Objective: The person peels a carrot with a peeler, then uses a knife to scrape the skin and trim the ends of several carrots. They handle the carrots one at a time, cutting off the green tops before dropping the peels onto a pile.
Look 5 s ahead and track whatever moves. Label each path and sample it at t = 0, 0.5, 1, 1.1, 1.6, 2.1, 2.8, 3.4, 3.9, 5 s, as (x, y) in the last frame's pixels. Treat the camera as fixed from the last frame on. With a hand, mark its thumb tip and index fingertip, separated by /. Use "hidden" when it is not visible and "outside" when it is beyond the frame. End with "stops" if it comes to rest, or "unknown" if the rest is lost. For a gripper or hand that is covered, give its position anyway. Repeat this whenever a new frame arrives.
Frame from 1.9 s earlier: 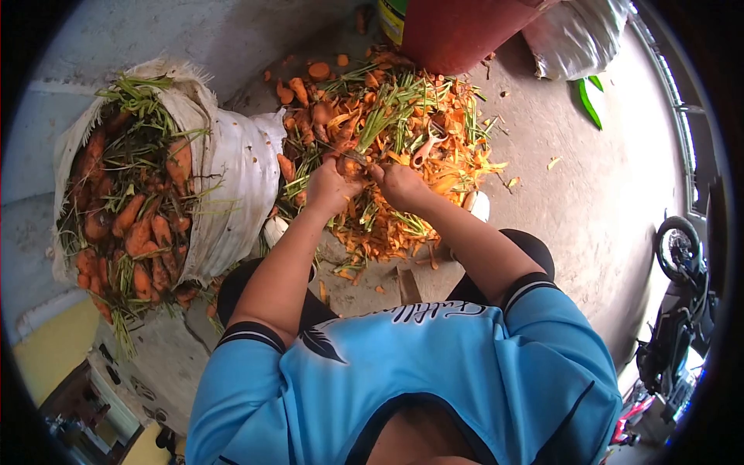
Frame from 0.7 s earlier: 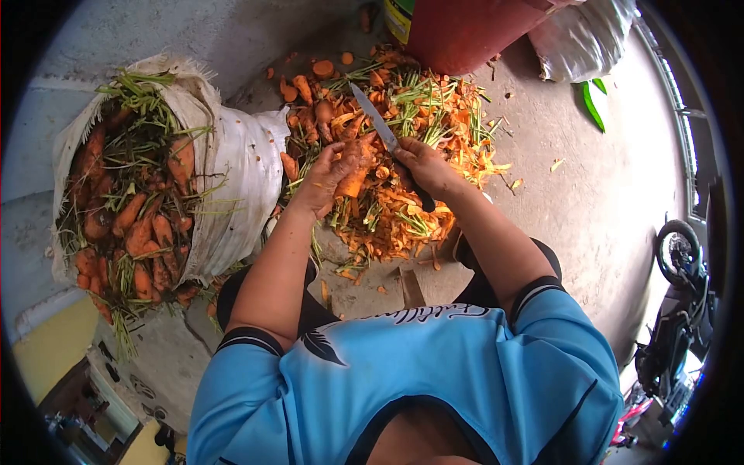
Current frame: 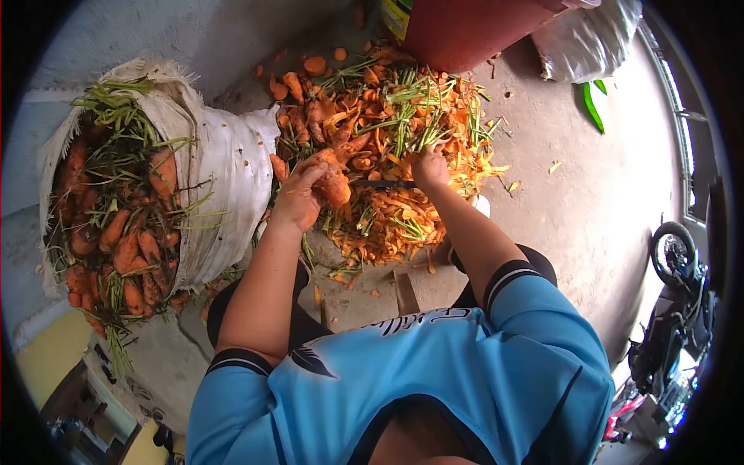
short thick carrot: (332, 180) (277, 160) (284, 189) (289, 192) (332, 200) (358, 225) (337, 211) (297, 220) (305, 212) (349, 220)
pinkish Y-shaped peeler: hidden (425, 145) (428, 141) (428, 141) (432, 136) (396, 193) (365, 194) (364, 187) (359, 157) (395, 161)
left hand: (318, 164)/(323, 156) (234, 163)/(272, 140) (255, 194)/(275, 172) (262, 199)/(288, 167) (315, 174)/(335, 167) (351, 198)/(371, 196) (328, 184)/(348, 178) (279, 201)/(293, 196) (291, 194)/(304, 189) (337, 199)/(356, 196)
right hand: (411, 158)/(423, 154) (432, 110)/(441, 113) (430, 139)/(449, 143) (425, 147)/(455, 143) (444, 107)/(441, 107) (407, 145)/(404, 151) (376, 185)/(374, 175) (355, 217)/(350, 206) (366, 165)/(379, 163) (421, 122)/(422, 129)

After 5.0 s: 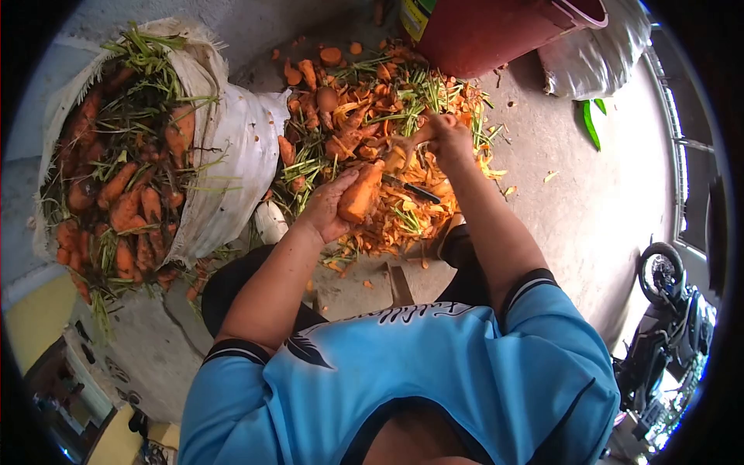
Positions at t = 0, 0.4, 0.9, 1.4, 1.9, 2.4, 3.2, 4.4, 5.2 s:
short thick carrot: (362, 193) (359, 193) (365, 197) (363, 203) (362, 206) stops
pinkish Y-shaped peeler: (406, 146) (390, 160) (410, 153) (393, 181) (397, 182) (388, 189) (409, 159) (403, 164) (380, 198)
left hand: (353, 171)/(369, 171) (348, 166)/(366, 170) (357, 173)/(376, 177) (361, 174)/(378, 172) (358, 176)/(376, 177) (362, 179)/(380, 179) (359, 181)/(372, 184) (359, 180)/(375, 183) (366, 183)/(381, 183)
right hand: (434, 112)/(434, 120) (410, 131)/(412, 134) (425, 129)/(437, 139) (405, 145)/(412, 150) (403, 142)/(412, 153) (396, 150)/(401, 157) (428, 135)/(428, 147) (418, 134)/(420, 145) (393, 153)/(398, 154)

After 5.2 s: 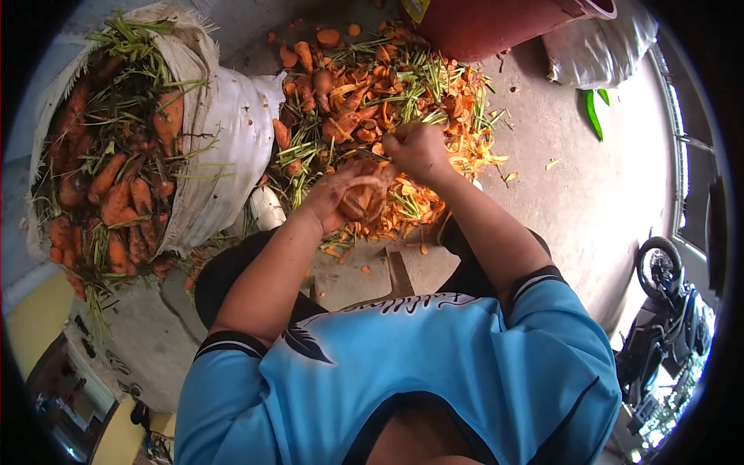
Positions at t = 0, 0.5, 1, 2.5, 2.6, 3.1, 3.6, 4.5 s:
pinkish Y-shaped peeler: (379, 183) (378, 183) (385, 178) (407, 141) (388, 170) (377, 189) (382, 181) (401, 156)
right hand: (393, 135)/(398, 137) (386, 137)/(397, 147) (391, 135)/(402, 143) (426, 110)/(428, 124) (399, 127)/(404, 138) (386, 143)/(393, 144) (389, 137)/(400, 148) (415, 121)/(419, 132)

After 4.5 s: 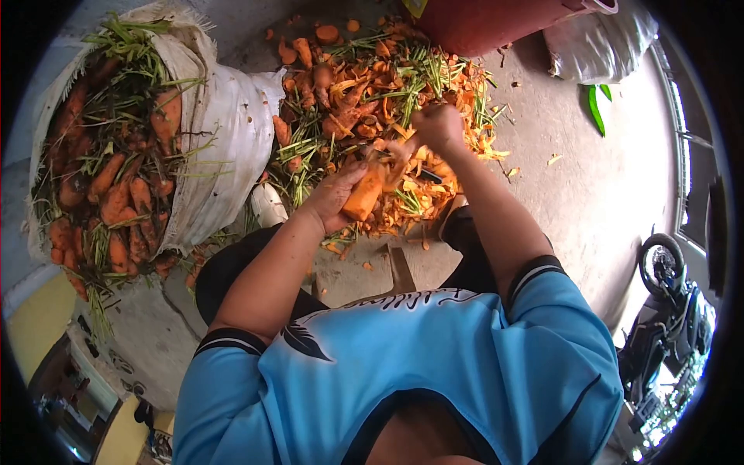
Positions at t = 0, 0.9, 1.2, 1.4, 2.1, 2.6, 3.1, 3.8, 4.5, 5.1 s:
short thick carrot: (365, 192) (361, 190) (357, 188) (361, 191) (363, 196) (363, 192) (360, 188) (355, 181) (354, 181) (345, 197)
pinkish Y-shaped peeler: (401, 151) (400, 146) (402, 144) (393, 163) (384, 174) (407, 134) (404, 137) (399, 146) (409, 127) (401, 131)
left hand: (364, 160)/(384, 164) (360, 167)/(374, 166) (358, 166)/(369, 161) (361, 164)/(371, 160) (367, 165)/(385, 167) (357, 166)/(374, 169) (368, 180)/(373, 173) (351, 158)/(367, 157) (353, 157)/(364, 149) (340, 166)/(354, 172)
right hand: (415, 116)/(420, 127) (410, 116)/(418, 126) (415, 109)/(422, 123) (402, 124)/(409, 137) (390, 131)/(400, 142) (419, 115)/(428, 123) (423, 105)/(433, 118) (407, 112)/(417, 124) (423, 110)/(427, 120) (414, 106)/(423, 121)

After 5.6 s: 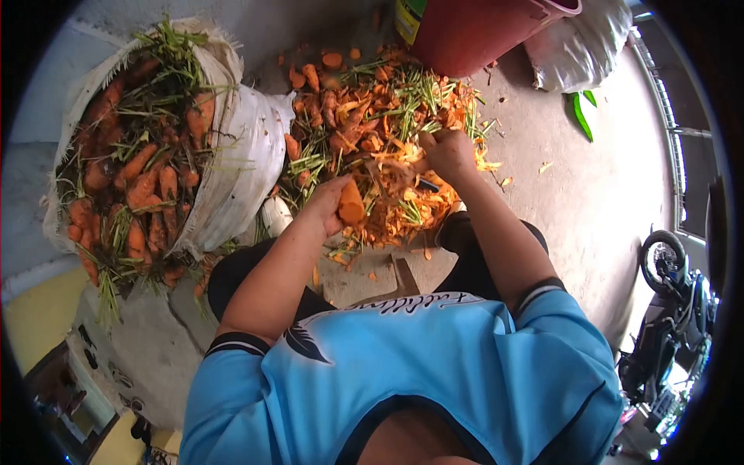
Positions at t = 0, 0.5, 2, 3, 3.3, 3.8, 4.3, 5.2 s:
black-handled knife: (424, 183) (424, 183) (424, 183) (396, 155) (413, 133) (395, 129) (402, 113) (393, 121)
pinkish Y-shaped peeler: (407, 172) (410, 188) (416, 123) stops
large forked carrot: (348, 136) hidden (351, 123) (355, 127) (342, 115) (346, 138) (363, 137) (359, 139)
left hand: (348, 175)/(353, 179) (547, 7)/outside (351, 146)/(336, 132) (355, 138)/(357, 143) (336, 138)/(342, 132) (351, 165)/(343, 136) (364, 153)/(362, 138) (346, 131)/(355, 134)
right hand: (421, 133)/(428, 153) (418, 164)/(433, 166) (427, 147)/(432, 155) (409, 172)/(414, 166) (418, 149)/(422, 145) (405, 138)/(404, 134) (409, 129)/(405, 127) (401, 135)/(397, 137)

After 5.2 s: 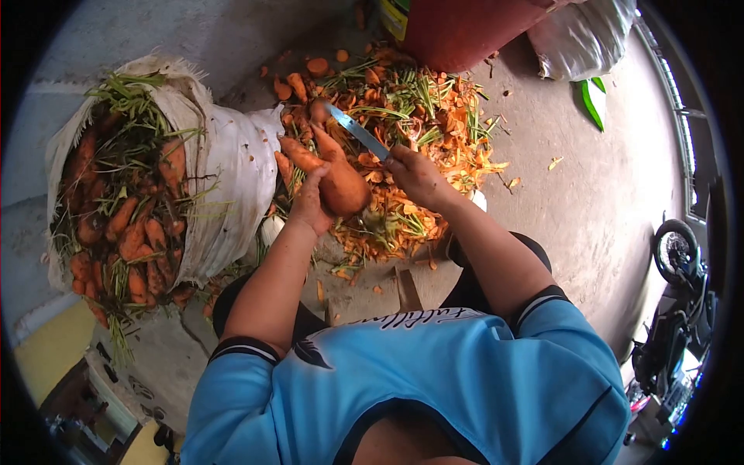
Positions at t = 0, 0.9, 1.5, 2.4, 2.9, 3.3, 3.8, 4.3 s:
black-handled knife: (378, 148) (350, 185) (371, 131) (355, 153) (347, 163) (348, 174) (411, 170) (373, 156)
large forked carrot: (337, 180) (338, 189) (356, 173) (363, 189) (359, 198) (359, 210) (344, 181) (335, 169)
left hand: (326, 165)/(339, 162) (323, 167)/(344, 172) (334, 188)/(322, 176) (371, 215)/(354, 176) (363, 218)/(356, 186) (366, 232)/(371, 197) (351, 174)/(338, 156) (312, 155)/(320, 146)
right hand: (389, 163)/(385, 163) (374, 192)/(372, 179) (387, 157)/(393, 161) (380, 184)/(386, 173) (371, 180)/(373, 178) (378, 188)/(382, 186) (402, 143)/(396, 166) (376, 191)/(387, 178)

